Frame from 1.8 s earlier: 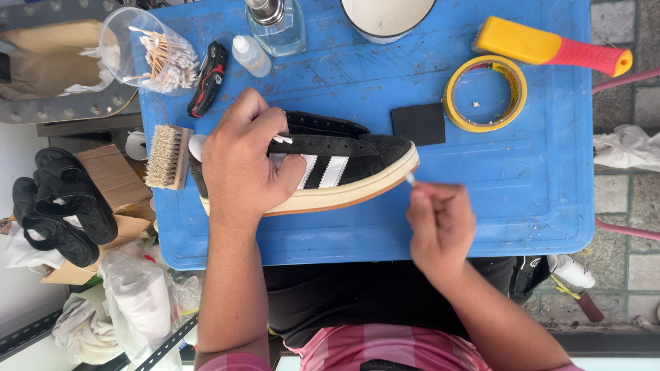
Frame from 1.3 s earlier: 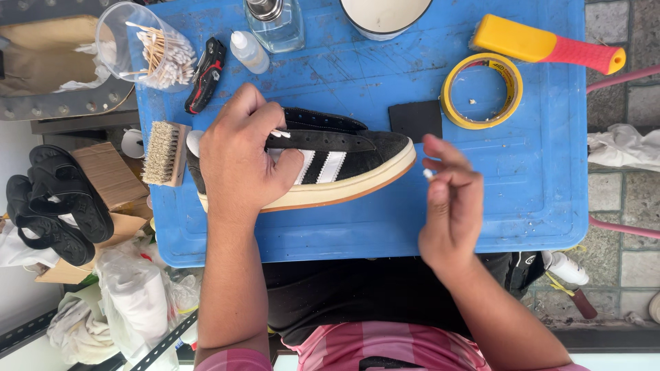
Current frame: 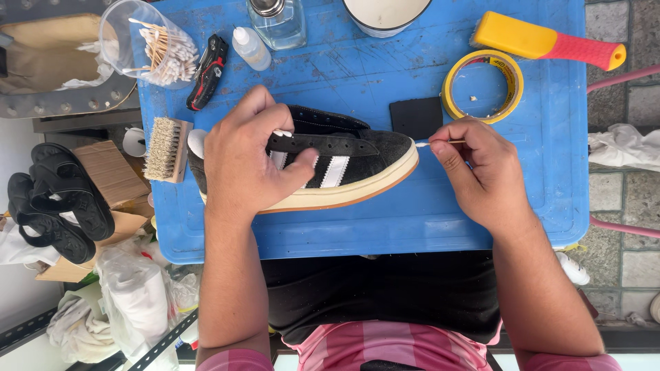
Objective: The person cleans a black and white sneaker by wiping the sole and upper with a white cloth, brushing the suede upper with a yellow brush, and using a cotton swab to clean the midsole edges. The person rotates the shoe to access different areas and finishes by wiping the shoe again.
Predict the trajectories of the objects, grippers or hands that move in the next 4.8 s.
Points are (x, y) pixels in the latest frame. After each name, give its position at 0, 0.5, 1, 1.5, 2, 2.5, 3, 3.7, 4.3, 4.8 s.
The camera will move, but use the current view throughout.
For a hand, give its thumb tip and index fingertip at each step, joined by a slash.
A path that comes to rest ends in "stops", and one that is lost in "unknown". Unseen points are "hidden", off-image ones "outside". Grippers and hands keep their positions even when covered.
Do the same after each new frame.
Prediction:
black sneaker with white stripes: (307, 161) (306, 161) (306, 163) (310, 183) stops
cotton swab: (439, 142) (427, 153) (427, 149) (429, 147) (429, 139) (429, 148) (432, 139) (420, 174) (388, 192) (373, 200)
cotton swab: (284, 133) (286, 136) (288, 137) (299, 177) (303, 166) (305, 166) (306, 161) stops
cotton swab: (278, 133) (280, 136) (282, 138) (292, 176) (296, 166) (299, 165) (300, 160) stops
left hand: (312, 156)/(283, 139) (344, 158)/(292, 138) (346, 158)/(297, 137) (350, 172)/(306, 163) (355, 167)/(302, 171) (357, 171)/(308, 168) (357, 169)/(308, 166) (357, 169)/(310, 166) (355, 171)/(311, 162) (355, 171)/(311, 161)
right hand: (435, 144)/(438, 140) (429, 151)/(428, 149) (432, 147)/(429, 147) (431, 143)/(430, 140) (432, 138)/(437, 136) (432, 148)/(433, 145) (436, 140)/(439, 142) (411, 175)/(417, 167) (388, 191)/(393, 185) (379, 200)/(382, 194)

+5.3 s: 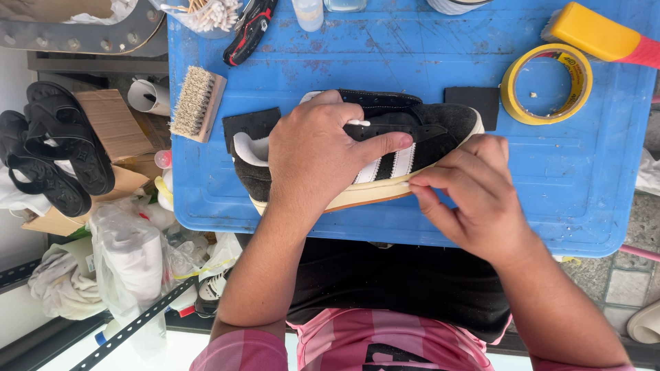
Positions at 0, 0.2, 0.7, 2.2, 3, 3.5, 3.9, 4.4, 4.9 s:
black sneaker with white stripes: (357, 154) (357, 153) (359, 152) (351, 151) (344, 147) (346, 148) (346, 148) (338, 150) (329, 157)
cotton swab: (411, 183) (432, 178) (407, 181) (359, 186) (341, 182) (327, 189) (311, 194) (295, 198) (272, 208)
cotton swab: (360, 123) (361, 122) (357, 108) (345, 132) (234, 208) (242, 214) (244, 215) (244, 217) (248, 220)
cotton swab: (354, 122) (354, 121) (350, 109) (339, 128) (231, 207) (238, 212) (240, 213) (240, 215) (243, 218)
left hand: (412, 147)/(358, 131) (411, 147)/(358, 128) (407, 138)/(352, 120) (375, 158)/(349, 131) (293, 203)/(229, 193) (294, 203)/(234, 202) (292, 202)/(232, 202) (291, 205)/(232, 208) (292, 206)/(234, 209)
right hand: (417, 188)/(422, 179) (431, 182)/(436, 171) (412, 189)/(413, 178) (372, 198)/(365, 187) (349, 183)/(343, 179) (334, 191)/(329, 187) (322, 199)/(317, 194) (306, 202)/(305, 199) (282, 213)/(280, 209)

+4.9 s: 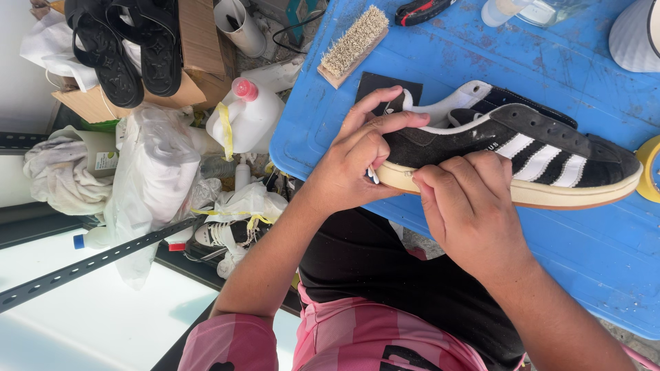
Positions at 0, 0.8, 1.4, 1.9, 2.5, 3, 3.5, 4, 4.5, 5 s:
black sneaker with white stripes: (503, 147) (518, 155) (530, 159) (527, 144) (515, 142) (514, 140) (517, 143) (493, 166) stops
cotton swab: (412, 174) (443, 192) (448, 225) (439, 273) hidden hidden hidden hidden hidden hidden
cotton swab: (374, 177) (383, 171) (420, 214) (413, 170) (400, 159) (327, 146) (372, 149) (445, 241) (471, 280) (577, 296)
cotton swab: (370, 173) (380, 168) (416, 210) (410, 167) (398, 158) (324, 146) (370, 150) (428, 239) (420, 223) (413, 209)
left hand: (419, 181)/(375, 161) (428, 192)/(384, 161) (468, 222)/(424, 198) (455, 190)/(425, 157) (437, 186)/(408, 154) (377, 143)/(346, 148) (403, 149)/(380, 157) (432, 242)/(433, 236) (460, 292)/(463, 280) (428, 234)/(406, 211)
right hand: (419, 183)/(423, 178) (452, 201)/(453, 193) (458, 234)/(462, 230) (446, 278)/(449, 272) (543, 193)/(623, 156) (548, 191)/(614, 148) (559, 200)/(615, 154) (502, 277)/(516, 253) (476, 287)/(479, 274) (580, 304)/(595, 296)

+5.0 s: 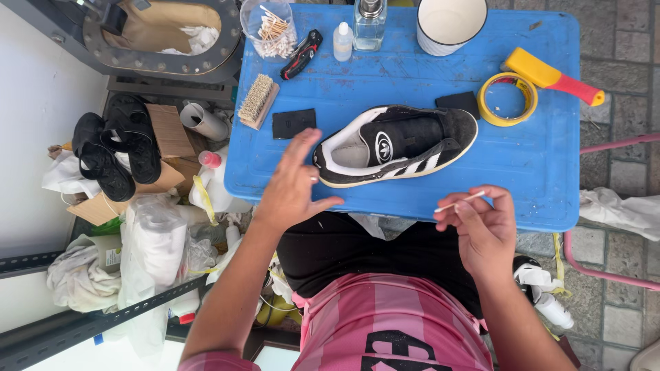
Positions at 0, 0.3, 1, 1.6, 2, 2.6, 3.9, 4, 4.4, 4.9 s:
black sneaker with white stripes: (396, 145) (399, 145) (405, 148) (396, 153) (396, 153) (403, 164) (413, 162) stops
cotton swab: (460, 202) (450, 199) (465, 197) (591, 225) (572, 233) (489, 217) (428, 230) (423, 232) (417, 234) (417, 239)
cotton swab: (313, 179) (314, 165) (328, 198) (317, 189) (317, 186) (325, 145) (343, 122) (344, 121) (348, 119) (355, 117)
left hand: (335, 196)/(306, 180) (349, 192)/(317, 166) (349, 189)/(328, 195) (349, 187)/(327, 196) (347, 183)/(325, 192) (359, 159)/(330, 171) (393, 140)/(349, 156) (394, 139)/(350, 155) (402, 138)/(354, 152) (412, 137)/(363, 151)
right hand: (465, 207)/(470, 196) (449, 204)/(449, 199) (469, 199)/(467, 198) (581, 224)/(592, 230) (556, 238)/(559, 246) (493, 221)/(502, 220) (414, 227)/(431, 225) (411, 227)/(428, 226) (402, 228)/(420, 230) (403, 231)/(426, 235)

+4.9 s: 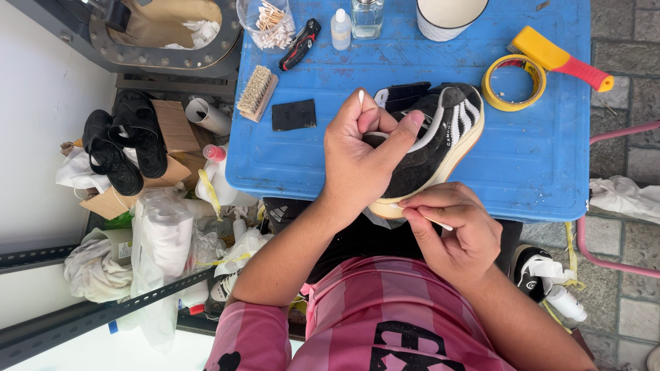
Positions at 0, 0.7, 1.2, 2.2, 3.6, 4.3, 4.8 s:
black sneaker with white stripes: (421, 147) (395, 132) (373, 131) (365, 151) (360, 143) (366, 138) (370, 136)
cotton swab: (423, 216) (440, 221) (456, 197) (485, 188) (444, 153) (429, 143) (391, 143)
cotton swab: (361, 99) (382, 105) (426, 124) (491, 122) (467, 76) (377, 120) (381, 119)
left hand: (417, 117)/(369, 132) (393, 148)/(384, 145) (429, 156)/(429, 132) (470, 149)/(471, 124) (469, 100)/(458, 94) (375, 170)/(366, 126) (373, 163)/(366, 119)
right hand: (409, 210)/(431, 212) (425, 217)/(445, 214) (445, 199)/(459, 196) (464, 187)/(474, 183) (444, 156)/(449, 155) (432, 152)/(435, 144) (395, 153)/(396, 147)

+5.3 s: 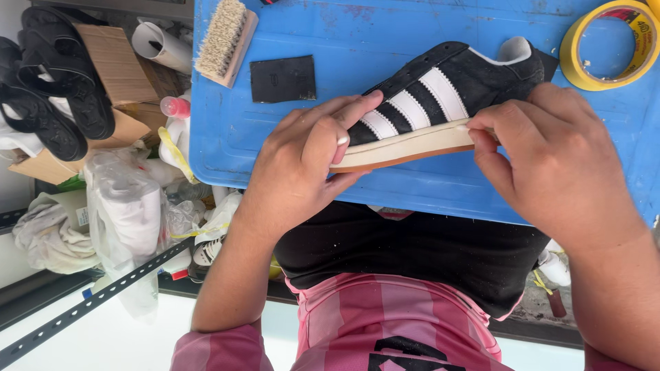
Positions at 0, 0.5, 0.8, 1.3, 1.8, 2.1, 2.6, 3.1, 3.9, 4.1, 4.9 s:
black sneaker with white stripes: (428, 108) (431, 115) (427, 113) (426, 111) (435, 115) (418, 117) (429, 128) (423, 124) (447, 115) (447, 115) (430, 107)
cotton swab: (469, 127) (457, 136) (433, 138) (400, 152) (379, 163) (376, 162) (339, 192) (628, 280) hidden hidden hidden
cotton swab: (341, 141) (335, 169) (338, 172) (344, 175) (343, 178) (275, 160) (290, 163) (287, 151) (469, 243) (496, 234) (560, 171)
left hand: (370, 166)/(332, 147) (362, 178)/(328, 164) (359, 180)/(325, 169) (357, 174)/(332, 168) (359, 177)/(328, 172) (340, 177)/(282, 158) (339, 180)/(290, 167) (340, 168)/(291, 159) (462, 239)/(451, 243) (496, 234)/(490, 239) (396, 164)/(418, 138)
right hand: (476, 133)/(487, 130) (464, 141)/(470, 133) (433, 144)/(441, 136) (406, 153)/(411, 146) (385, 170)/(388, 159) (386, 172)/(384, 160) (361, 195)/(357, 183) (588, 261)/(596, 248) (468, 244)/(474, 224) (491, 243)/(489, 229) (562, 182)/(589, 192)

